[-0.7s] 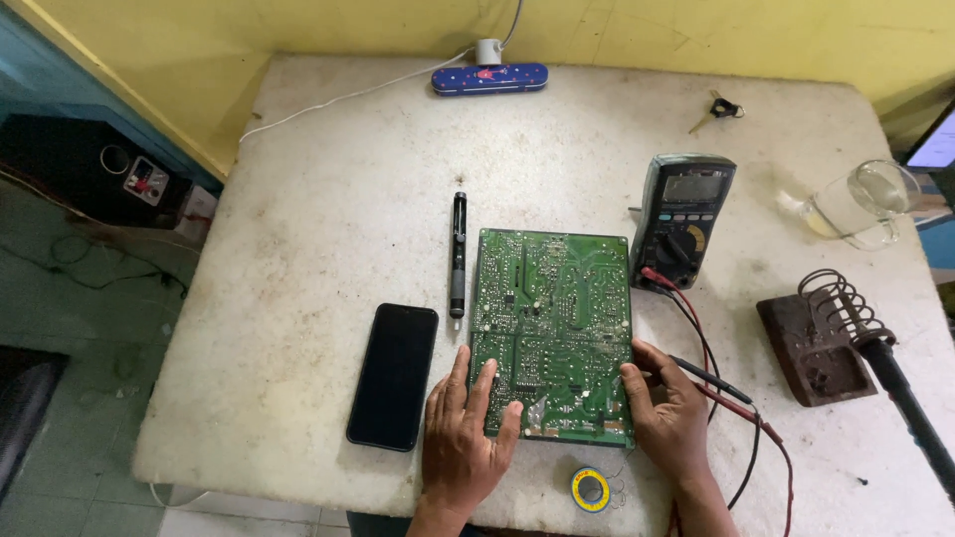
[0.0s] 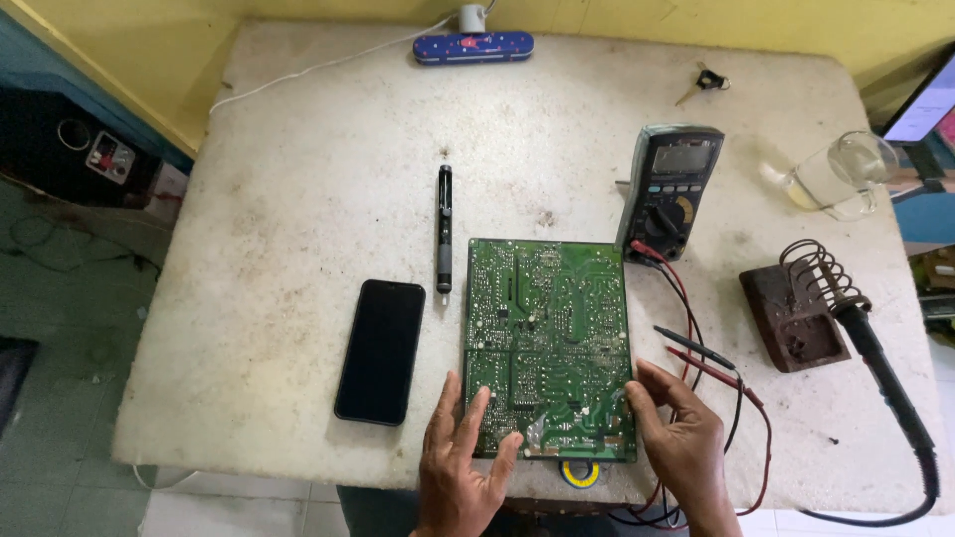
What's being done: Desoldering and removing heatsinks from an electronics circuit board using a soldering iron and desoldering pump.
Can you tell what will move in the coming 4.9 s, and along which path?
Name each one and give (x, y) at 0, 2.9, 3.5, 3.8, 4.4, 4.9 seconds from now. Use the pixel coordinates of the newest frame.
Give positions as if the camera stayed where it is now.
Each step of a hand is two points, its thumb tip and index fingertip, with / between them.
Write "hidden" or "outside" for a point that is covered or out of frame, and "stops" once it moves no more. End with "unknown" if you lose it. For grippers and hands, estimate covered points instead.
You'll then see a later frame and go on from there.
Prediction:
yellow solder wire spool: (580, 471) hidden (459, 496) (409, 417) (436, 356) (438, 347)
black soldering iron: (864, 337) (864, 337) (864, 337) (864, 337) (712, 338) (586, 339)
left hand: (516, 441)/(488, 395) outside (448, 477)/(459, 460) (424, 388)/(432, 374) (454, 327)/(455, 324) (455, 315)/(453, 314)

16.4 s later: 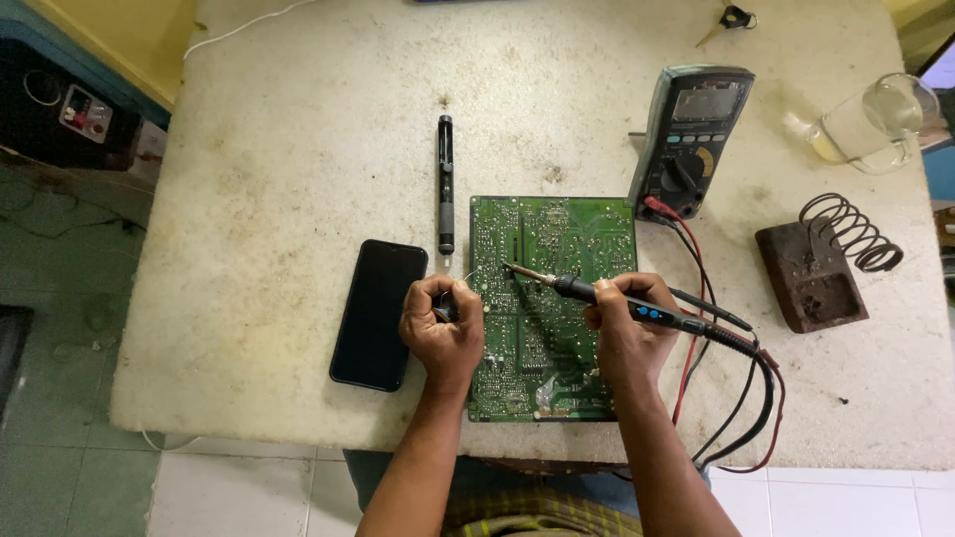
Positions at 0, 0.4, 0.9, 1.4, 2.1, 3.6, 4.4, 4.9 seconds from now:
yellow solder wire spool: (446, 309) (444, 308) (452, 270) (459, 275) (467, 275) stops
black soldering iron: (601, 297) (602, 285) (625, 277) (621, 289) (623, 291) (630, 305) stops
left hand: (457, 284)/(458, 292) (457, 283)/(458, 290) (465, 246)/(474, 241) (482, 245)/(482, 242) (494, 246)/(494, 241) (484, 258)/(486, 258) stops
right hand: (601, 277)/(607, 290) (600, 270)/(608, 278) (655, 287)/(631, 268) (631, 284)/(629, 275) (633, 283)/(624, 278) (644, 299)/(636, 298) stops

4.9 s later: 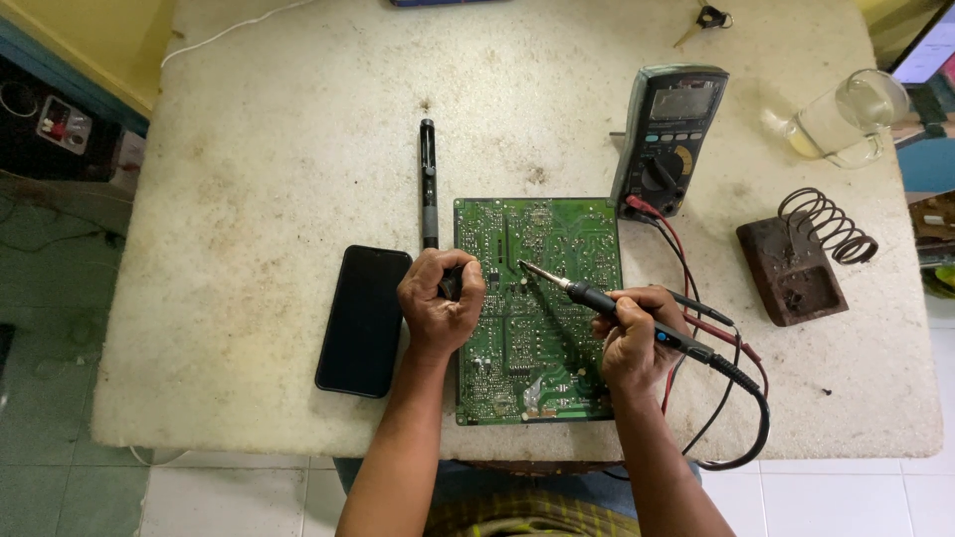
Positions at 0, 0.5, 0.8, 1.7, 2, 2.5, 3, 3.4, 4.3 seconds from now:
yellow solder wire spool: (451, 285) (451, 285) (451, 284) (472, 379) (510, 410) (489, 341) (482, 260) (490, 262) (493, 263)
black soldering iron: (613, 307) (613, 311) (615, 311) (623, 331) (625, 369) (665, 351) (645, 310) (637, 313) (633, 313)
left hand: (470, 262)/(474, 264) (469, 264)/(473, 266) (471, 264)/(475, 266) (501, 354)/(504, 357) (550, 386)/(550, 384) (527, 314)/(526, 322) (507, 236)/(511, 233) (515, 238)/(517, 238) (516, 242)/(519, 241)
right hand: (626, 299)/(616, 300) (628, 302)/(618, 303) (628, 302)/(619, 303) (621, 354)/(613, 334) (597, 396)/(606, 381) (642, 363)/(643, 356) (643, 317)/(654, 303) (645, 311)/(643, 300) (643, 302)/(637, 301)

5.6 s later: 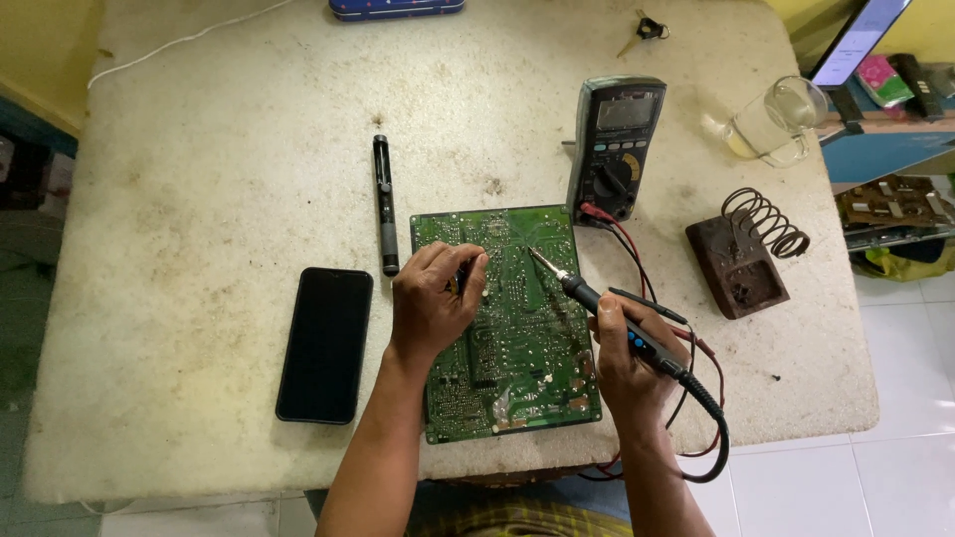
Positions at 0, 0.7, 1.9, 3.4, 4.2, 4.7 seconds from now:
yellow solder wire spool: (460, 277) (461, 276) (466, 281) hidden (499, 232) (501, 244)
black soldering iron: (604, 310) (601, 308) (612, 309) (619, 309) (619, 307) (640, 292)
left hand: (483, 254)/(484, 254) (482, 255)/(485, 255) (493, 257)/(497, 256) (503, 263)/(506, 260) (510, 214)/(511, 220) (509, 227)/(510, 231)
right hand: (608, 296)/(604, 296) (601, 293)/(596, 297) (616, 296)/(611, 297) (621, 297)/(616, 299) (621, 297)/(617, 297) (642, 280)/(635, 283)

